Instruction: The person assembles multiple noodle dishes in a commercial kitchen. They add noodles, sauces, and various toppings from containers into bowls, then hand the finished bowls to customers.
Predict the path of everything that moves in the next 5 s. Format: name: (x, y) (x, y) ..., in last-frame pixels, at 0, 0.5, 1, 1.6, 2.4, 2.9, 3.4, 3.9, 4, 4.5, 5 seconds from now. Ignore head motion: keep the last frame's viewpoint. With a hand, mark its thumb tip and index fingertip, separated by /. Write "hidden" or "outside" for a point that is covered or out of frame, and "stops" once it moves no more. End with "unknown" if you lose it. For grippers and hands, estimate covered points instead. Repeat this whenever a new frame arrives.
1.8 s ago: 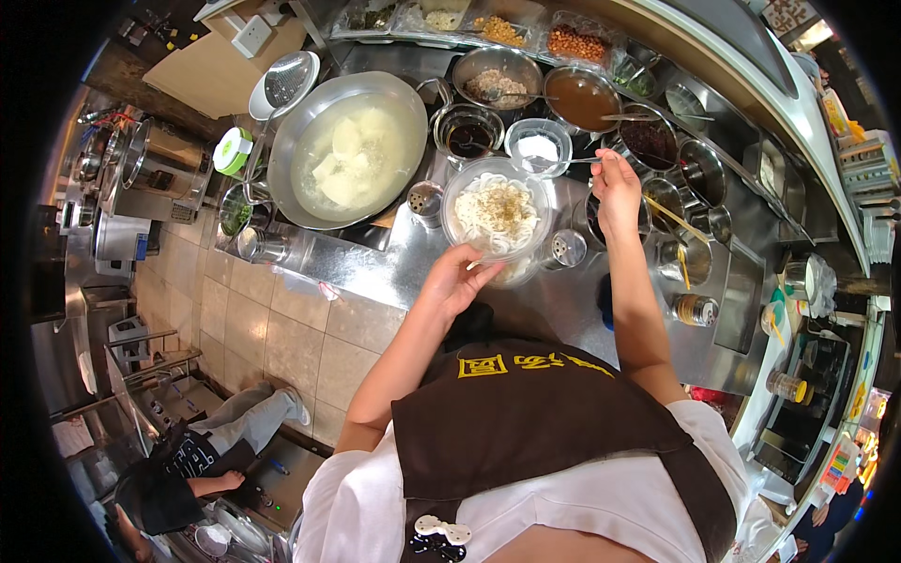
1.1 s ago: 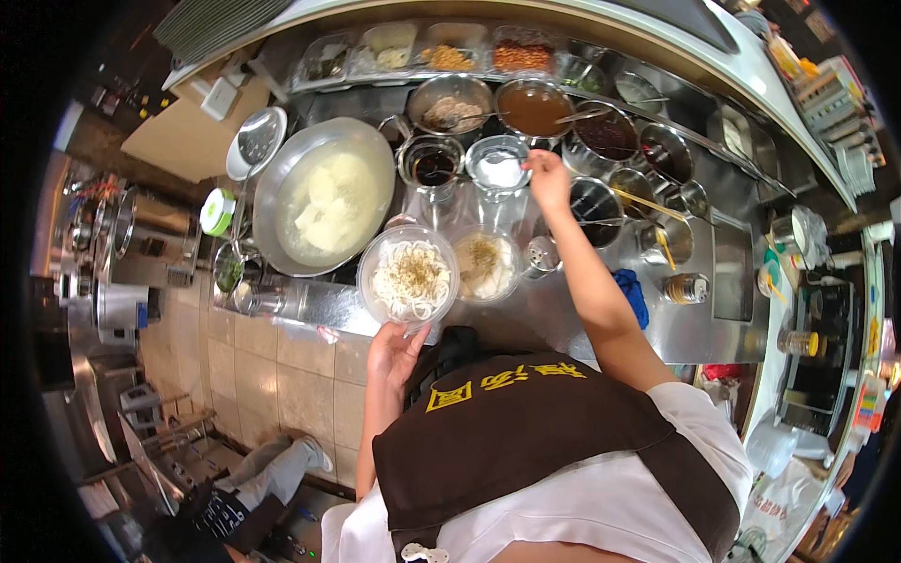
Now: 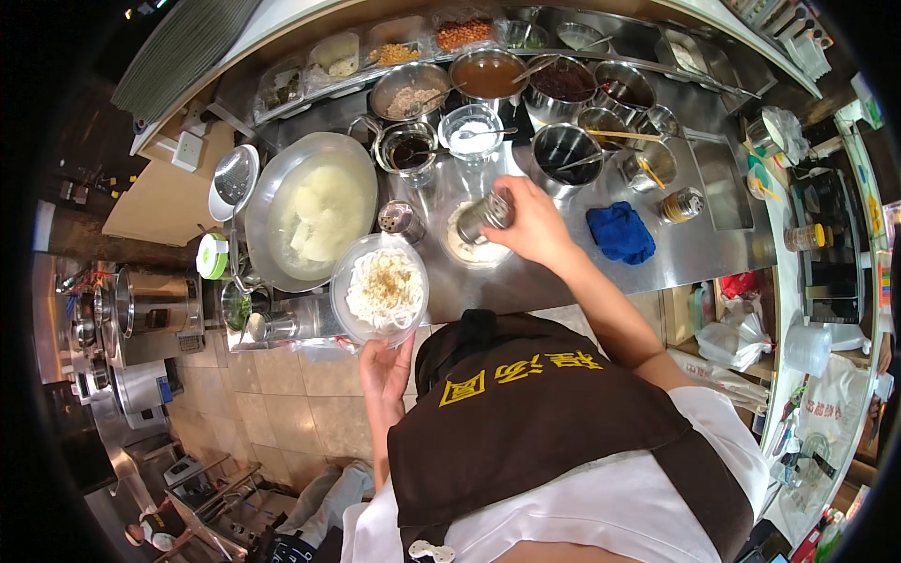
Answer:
clear plastic bowl of noodles: (380, 289) (365, 321) (388, 300) (475, 255) (499, 221) (525, 201) (537, 184) (517, 199) (513, 200) (517, 194) (528, 187)
clear plastic bowl of tofu pudding: (476, 239) (476, 239) (482, 230) (527, 208) stops
steel seasoning shaker: (486, 217) (429, 193) (431, 186) stops
small dark sauce ladle: (579, 163) (579, 163) (579, 163) (579, 163) (580, 161) (590, 146) (592, 125) (584, 154) (583, 161) (593, 143) (608, 129)
left hand: (383, 342)/(384, 314) (375, 372)/(375, 342) (393, 351)/(397, 324) (464, 299)/(465, 281) (495, 265)/(488, 246) (520, 240)/(505, 220) (535, 223)/(522, 205) (514, 239)/(499, 220) (510, 240)/(495, 221) (513, 234)/(500, 216) (522, 226)/(517, 213)
right hand: (492, 231)/(502, 184) (428, 209)/(428, 172) (518, 226)/(523, 229) (590, 177)/(599, 189) (598, 143)/(604, 152) (623, 123)/(628, 131) (637, 102)/(641, 107) (600, 136)/(606, 143) (599, 141)/(605, 149) (629, 119)/(631, 127) (650, 111)/(653, 114)

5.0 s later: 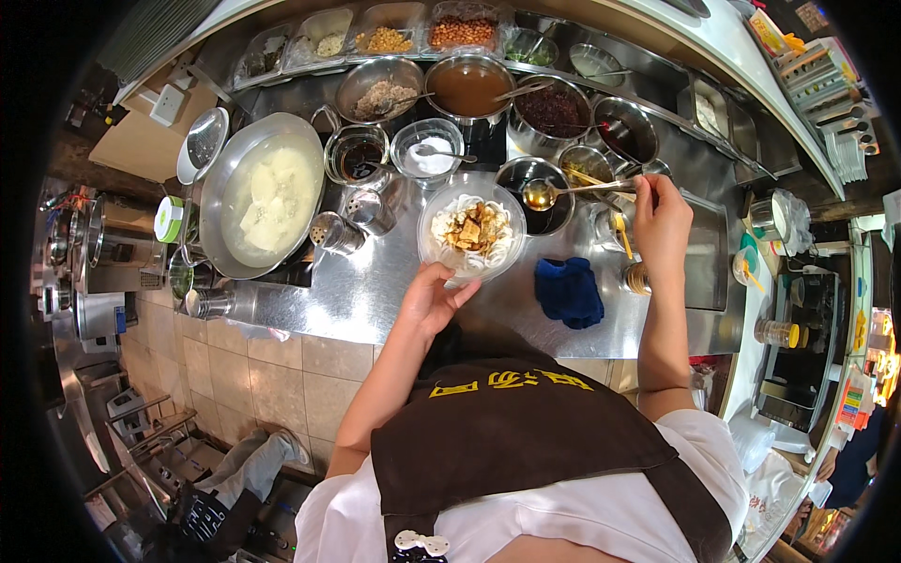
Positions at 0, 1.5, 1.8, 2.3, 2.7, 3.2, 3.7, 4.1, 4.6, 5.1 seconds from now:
clear plastic bowl of noodles: (472, 228) (384, 250) (383, 252) (387, 251) (390, 251) (391, 250) (393, 250) (379, 256) (391, 279) (396, 293)
small dark sauce ladle: (574, 190) (512, 216) (531, 199) (550, 204) (555, 200) (526, 215) (556, 202) (545, 206) stops
blue cloth: (569, 291) (569, 291) (569, 291) (569, 291) (569, 291) (569, 291) (569, 291) (558, 288) (526, 301) (531, 294)
left hand: (450, 272)/(454, 251) (371, 303)/(375, 277) (371, 308)/(373, 279) (373, 307)/(378, 283) (376, 309)/(381, 282) (376, 307)/(380, 282) (377, 305)/(381, 277) (367, 317)/(371, 287) (372, 338)/(378, 305) (376, 348)/(383, 319)
right hand: (636, 178)/(639, 183) (559, 191)/(565, 197) (584, 190)/(588, 196) (575, 190)/(582, 198) (596, 184)/(597, 195) (574, 197)/(578, 201) (589, 190)/(596, 198) (556, 298)/(569, 266) (488, 311)/(495, 284) (517, 286)/(531, 266)

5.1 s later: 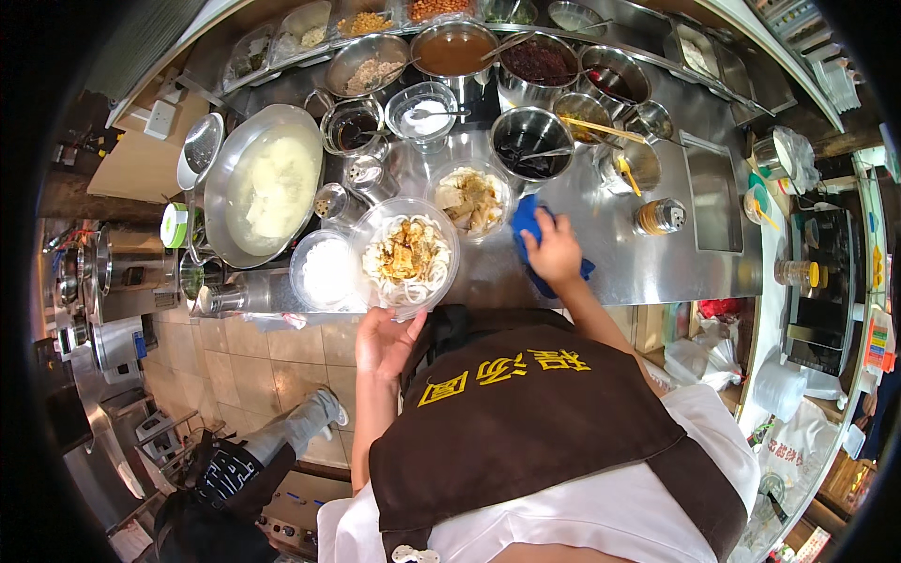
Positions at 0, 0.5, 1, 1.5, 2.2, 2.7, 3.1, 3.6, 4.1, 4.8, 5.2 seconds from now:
clear plastic bowl of noodles: (404, 253) (403, 180) (391, 100) (403, 84) (421, 66) (425, 61) (413, 71) (414, 81) (377, 98) (412, 97) (424, 98)
large brown sauce ladle: (504, 48) (498, 50) (488, 33) (484, 35) (490, 7) (482, 18) (506, 44) (493, 62) (481, 79) stops
left hand: (390, 311)/(395, 283) (385, 239)/(393, 213) (382, 141)/(386, 129) (396, 115)/(403, 112) (415, 93)/(416, 91) (418, 90)/(418, 85) (406, 105)/(413, 93) (376, 125)/(388, 113) (361, 137)/(382, 123) (394, 139)/(411, 124) (404, 142)/(420, 125)
right hand: (527, 237)/(538, 215) (507, 39)/(516, 43) (508, 28)/(503, 34) (513, 38)/(506, 41) outside/(546, 0) (547, 31)/(537, 28) (544, 38)/(532, 47) (454, 94)/(457, 72) (580, 73)/(600, 79) (543, 62)/(551, 72) (546, 63)/(550, 73)

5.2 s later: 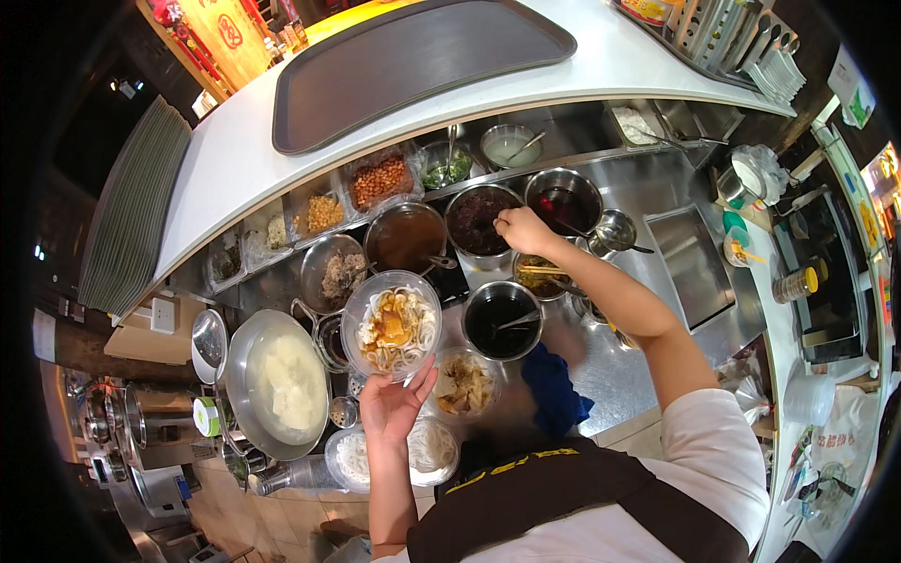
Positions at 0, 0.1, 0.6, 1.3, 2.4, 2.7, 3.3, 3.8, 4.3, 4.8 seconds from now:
clear plastic bowl of noodles: (391, 324) (394, 325) (406, 313) (412, 308) (437, 246) (449, 240) (457, 245) (458, 246) (449, 253) (478, 231)
long chili paste spoon: (489, 232) (489, 232) (497, 233) (494, 232) (530, 199) (505, 193) (500, 224) (505, 231) (511, 239) hidden
small chili oil ladle: (563, 221) (563, 221) (563, 221) (563, 221) (563, 221) (563, 221) (563, 221) (563, 221) (563, 221) (571, 200)
left hand: (387, 379)/(397, 345) (389, 377)/(398, 344) (400, 367)/(409, 334) (406, 363)/(417, 331) (428, 292)/(437, 274) (447, 280)/(452, 265) (453, 286)/(457, 273) (452, 287)/(457, 276) (442, 297)/(448, 277) (462, 271)/(471, 251)
right hand: (495, 222)/(502, 227) (499, 220)/(503, 228) (526, 223)/(520, 234) (501, 229)/(506, 233) (566, 200)/(556, 209) (567, 192)/(558, 207) (536, 249)/(538, 240) (533, 250)/(535, 242) (520, 230)/(534, 239) (587, 199)/(588, 200)

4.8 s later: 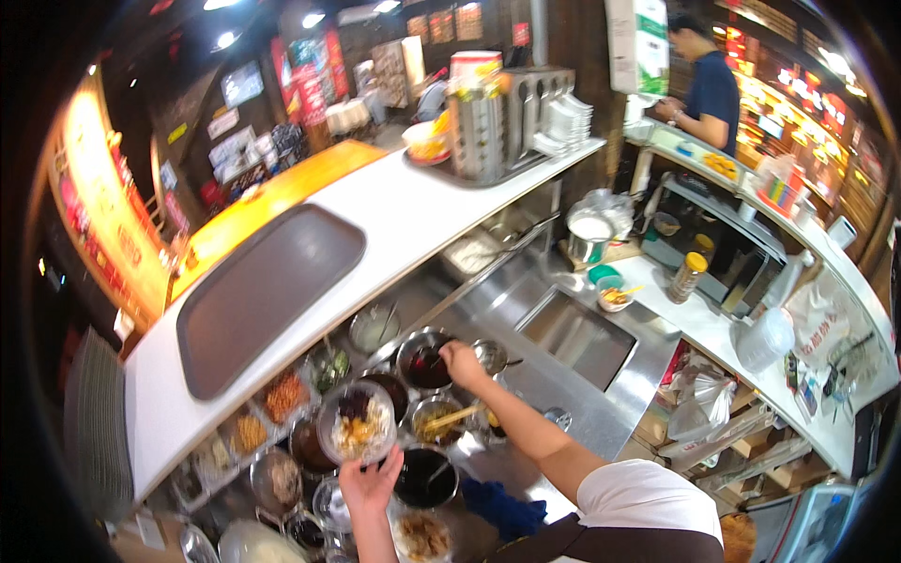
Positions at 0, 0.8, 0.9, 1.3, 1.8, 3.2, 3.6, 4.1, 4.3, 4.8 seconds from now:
clear plastic bowl of noodles: (358, 422) (360, 407) (364, 405) (379, 394) (390, 381) (362, 423) (296, 512) outside stops
small chili oil ladle: (431, 358) (436, 363) (438, 362) (446, 341) (393, 360) (446, 371) (428, 380) (406, 394) stops
left hand: (357, 458)/(362, 438) (363, 441)/(370, 429) (367, 437)/(371, 427) (382, 422)/(384, 412) (392, 405)/(393, 397) (367, 463)/(374, 441) (316, 554)/(320, 527) outside outside outside
right hand: (442, 350)/(445, 350) (465, 342)/(468, 343) (471, 342)/(473, 345) (486, 318)/(485, 324) (450, 349)/(446, 345) (467, 360)/(469, 358) (449, 375)/(465, 356) (393, 383)/(406, 385) (395, 379)/(404, 384) (402, 375)/(411, 380)

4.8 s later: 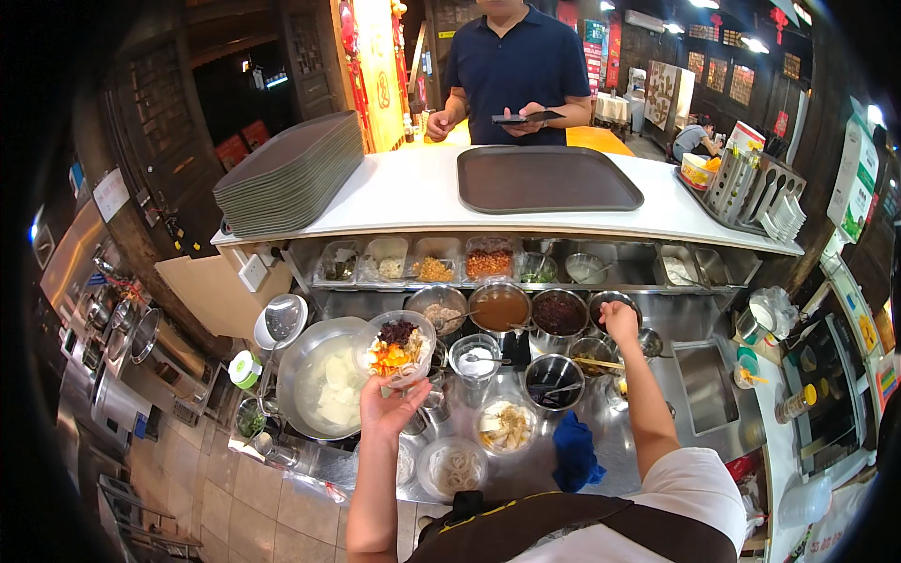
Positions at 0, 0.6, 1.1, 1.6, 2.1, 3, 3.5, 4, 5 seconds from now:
clear plastic bowl of noodles: (397, 348) (395, 353) (392, 356) (365, 369) (320, 331) (317, 298) (331, 281) (334, 280) (383, 272)
left hand: (387, 379)/(403, 368) (385, 383)/(399, 369) (382, 386)/(392, 373) (360, 397)/(364, 387) (315, 356)/(322, 349) (315, 313)/(320, 316) (326, 292)/(335, 293) (330, 294)/(336, 293) (376, 283)/(384, 282)
right hand: (604, 304)/(605, 314) (601, 304)/(601, 313) (599, 299)/(595, 291) (453, 276)/(463, 276) (411, 261)/(414, 259) (373, 273)/(372, 278) (381, 250)/(379, 251) (417, 264)/(419, 265) (469, 272)/(468, 274)

